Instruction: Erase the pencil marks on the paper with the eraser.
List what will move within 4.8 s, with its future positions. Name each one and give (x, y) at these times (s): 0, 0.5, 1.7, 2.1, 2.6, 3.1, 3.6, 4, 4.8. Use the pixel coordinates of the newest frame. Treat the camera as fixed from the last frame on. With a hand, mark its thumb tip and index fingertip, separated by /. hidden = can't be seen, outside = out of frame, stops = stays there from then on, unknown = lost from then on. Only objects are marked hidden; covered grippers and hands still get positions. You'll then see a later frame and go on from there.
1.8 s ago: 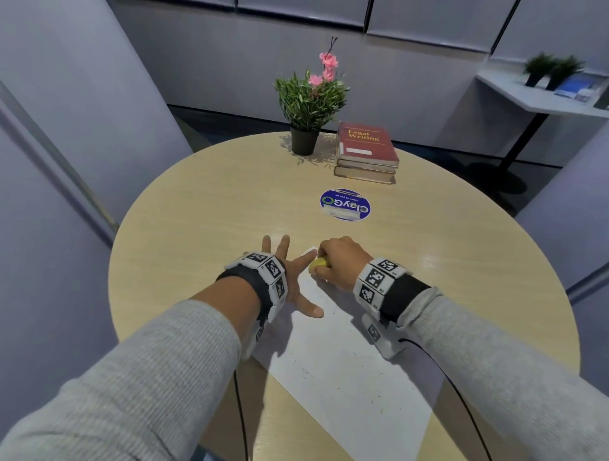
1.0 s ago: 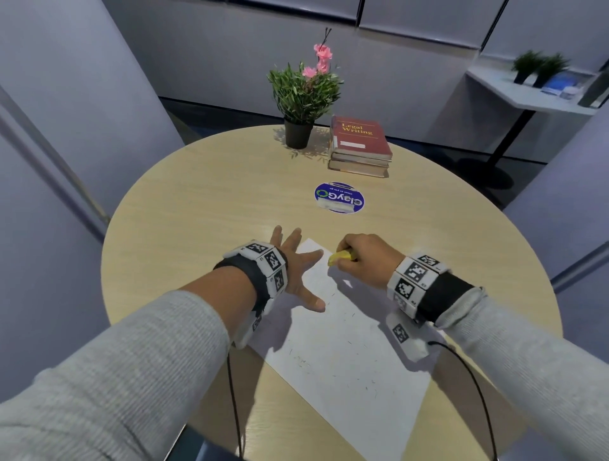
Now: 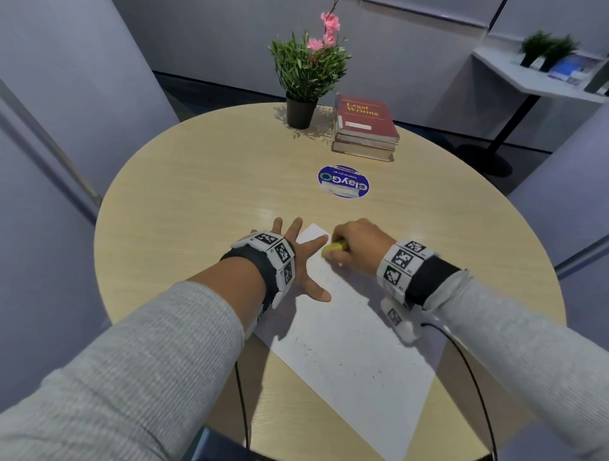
yellow eraser: (334, 248) (325, 272) (335, 278) (348, 252) (343, 261) (335, 280) (349, 269) (344, 288) (399, 258)
right hand: (323, 254)/(335, 252) (319, 282)/(327, 277) (326, 284)/(335, 281) (336, 259)/(345, 256) (332, 268)/(342, 267) (325, 288)/(335, 287) (340, 275)/(351, 274) (335, 295)/(346, 296) (385, 260)/(393, 265)

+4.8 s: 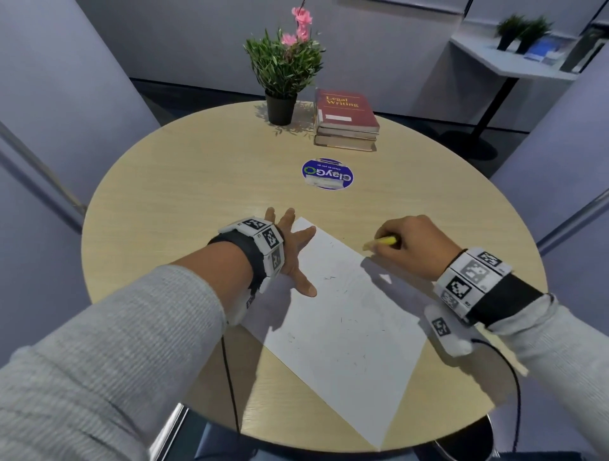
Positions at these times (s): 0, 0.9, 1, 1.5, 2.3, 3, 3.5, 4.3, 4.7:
yellow eraser: (383, 242) (336, 278) (348, 263) (341, 280) (352, 275) (350, 291) (361, 282) (376, 271) (359, 290)
left hand: (325, 295)/(314, 226) (340, 312)/(342, 244) (342, 312)/(342, 244) (342, 313)/(341, 242) (341, 315)/(340, 243) (340, 315)/(340, 242) (342, 314)/(340, 242) (370, 328)/(357, 252) (368, 327)/(358, 251)
right hand: (369, 245)/(377, 250) (331, 283)/(331, 277) (336, 268)/(343, 264) (333, 288)/(342, 287) (342, 281)/(353, 281) (342, 298)/(353, 297) (352, 286)/(363, 285) (365, 276)/(376, 274) (351, 297)/(361, 297)

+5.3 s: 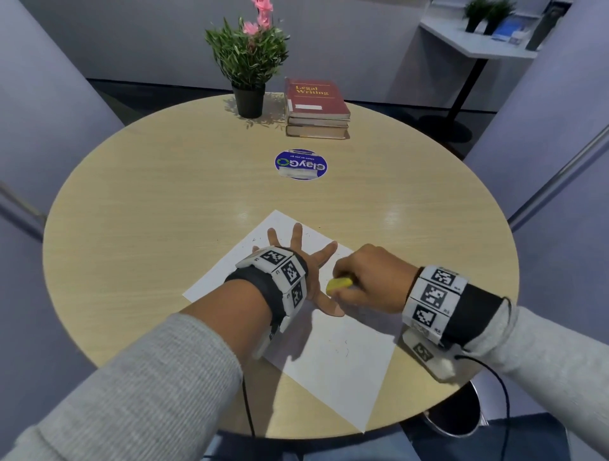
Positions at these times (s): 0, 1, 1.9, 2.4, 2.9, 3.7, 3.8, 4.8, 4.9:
yellow eraser: (340, 283) (359, 262) (360, 274) (353, 296) (375, 263) (364, 259) (364, 257) (360, 290) (375, 262)
left hand: (347, 313)/(334, 240) (350, 314)/(334, 240) (351, 317)/(335, 240) (351, 318)/(335, 240) (349, 318)/(337, 240) (359, 310)/(345, 244) (361, 309)/(345, 243) (365, 324)/(348, 254) (367, 323)/(348, 245)
right hand: (332, 292)/(342, 290) (346, 269)/(357, 269) (349, 279)/(360, 280) (345, 301)/(359, 302) (364, 269)/(376, 272) (352, 265)/(361, 260) (352, 264)/(364, 261) (351, 299)/(363, 300) (361, 269)/(374, 270)

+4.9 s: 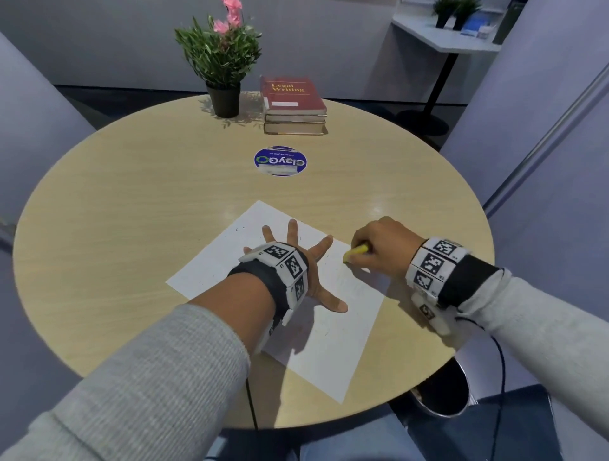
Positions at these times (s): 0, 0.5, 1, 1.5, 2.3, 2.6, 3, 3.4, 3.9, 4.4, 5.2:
yellow eraser: (357, 251) (346, 283) (360, 253) (353, 280) (368, 258) (368, 253) (362, 249) (357, 255) (360, 258) (361, 271) (380, 269)
left hand: (352, 310)/(331, 237) (351, 312)/(332, 236) (350, 312)/(332, 238) (348, 315)/(328, 259) (363, 311)/(350, 246) (365, 312)/(347, 246) (371, 314)/(351, 245) (369, 316)/(352, 243) stops
right hand: (343, 259)/(357, 259) (337, 292)/(351, 293) (349, 260)/(363, 262) (343, 289)/(356, 290) (366, 258)/(356, 249) (362, 262)/(362, 254) (360, 255)/(364, 260) (354, 261)/(351, 264) (355, 269)/(351, 270) (357, 281)/(360, 282) (377, 278)/(383, 281)

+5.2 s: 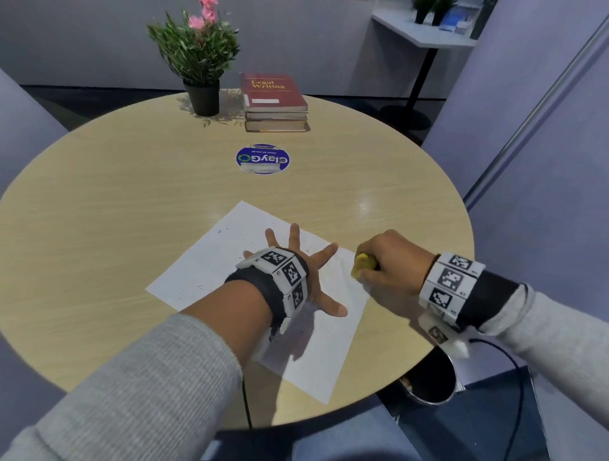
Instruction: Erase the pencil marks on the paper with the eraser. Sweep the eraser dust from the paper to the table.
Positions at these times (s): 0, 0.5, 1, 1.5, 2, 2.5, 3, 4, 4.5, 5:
yellow eraser: (364, 263) (362, 252) (347, 275) (384, 241) (457, 244) stops
white sheet of paper: (265, 287) (265, 287) (265, 287) (265, 287) (265, 287) (277, 293) (257, 288) (259, 280) (258, 283) (258, 285)
left hand: (354, 314)/(335, 241) (359, 310)/(352, 250) (354, 313)/(352, 253) (351, 322)/(351, 251) (316, 226)/(301, 168) (264, 262)/(241, 219) outside/(229, 409) outside/(249, 410) outside/(266, 395) (253, 440)/(256, 407)
right hand: (360, 272)/(367, 275) (355, 262)/(359, 261) (340, 285)/(328, 276) (379, 250)/(372, 237) (460, 250)/(464, 238) (364, 392)/(340, 360) (309, 361)/(286, 308) (279, 406)/(267, 332) (207, 451)/(193, 357) (193, 454)/(187, 365)

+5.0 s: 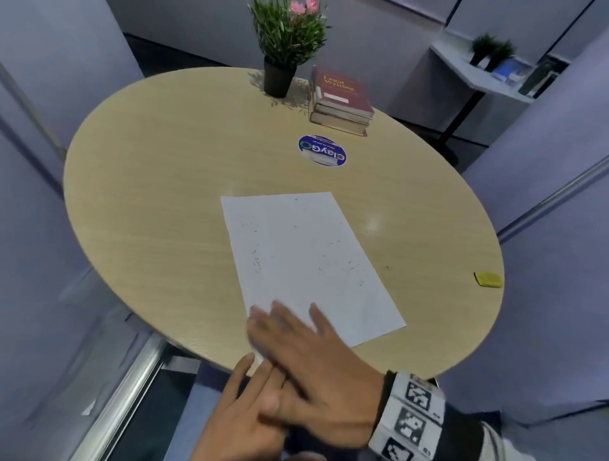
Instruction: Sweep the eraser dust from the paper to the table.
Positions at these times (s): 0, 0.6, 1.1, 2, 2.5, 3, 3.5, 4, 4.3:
white sheet of paper: (302, 265) (294, 273) (289, 276) (285, 277) (273, 286) (275, 285) (276, 286) (275, 301) (283, 302)
left hand: (296, 399)/(292, 374) (319, 442)/(290, 368) (278, 391)/(278, 365) (299, 422)/(276, 354) (305, 422)/(283, 343) (293, 414)/(266, 340) (290, 409)/(267, 342) (260, 405)/(274, 332) (260, 425)/(262, 338)
right hand: (261, 392)/(253, 315) (320, 335)/(317, 280) (230, 383)/(213, 311) (258, 355)/(247, 289) (262, 336)/(255, 265) (239, 324)/(250, 258) (236, 342)/(237, 273) (277, 274)/(286, 222) (212, 338)/(208, 273)

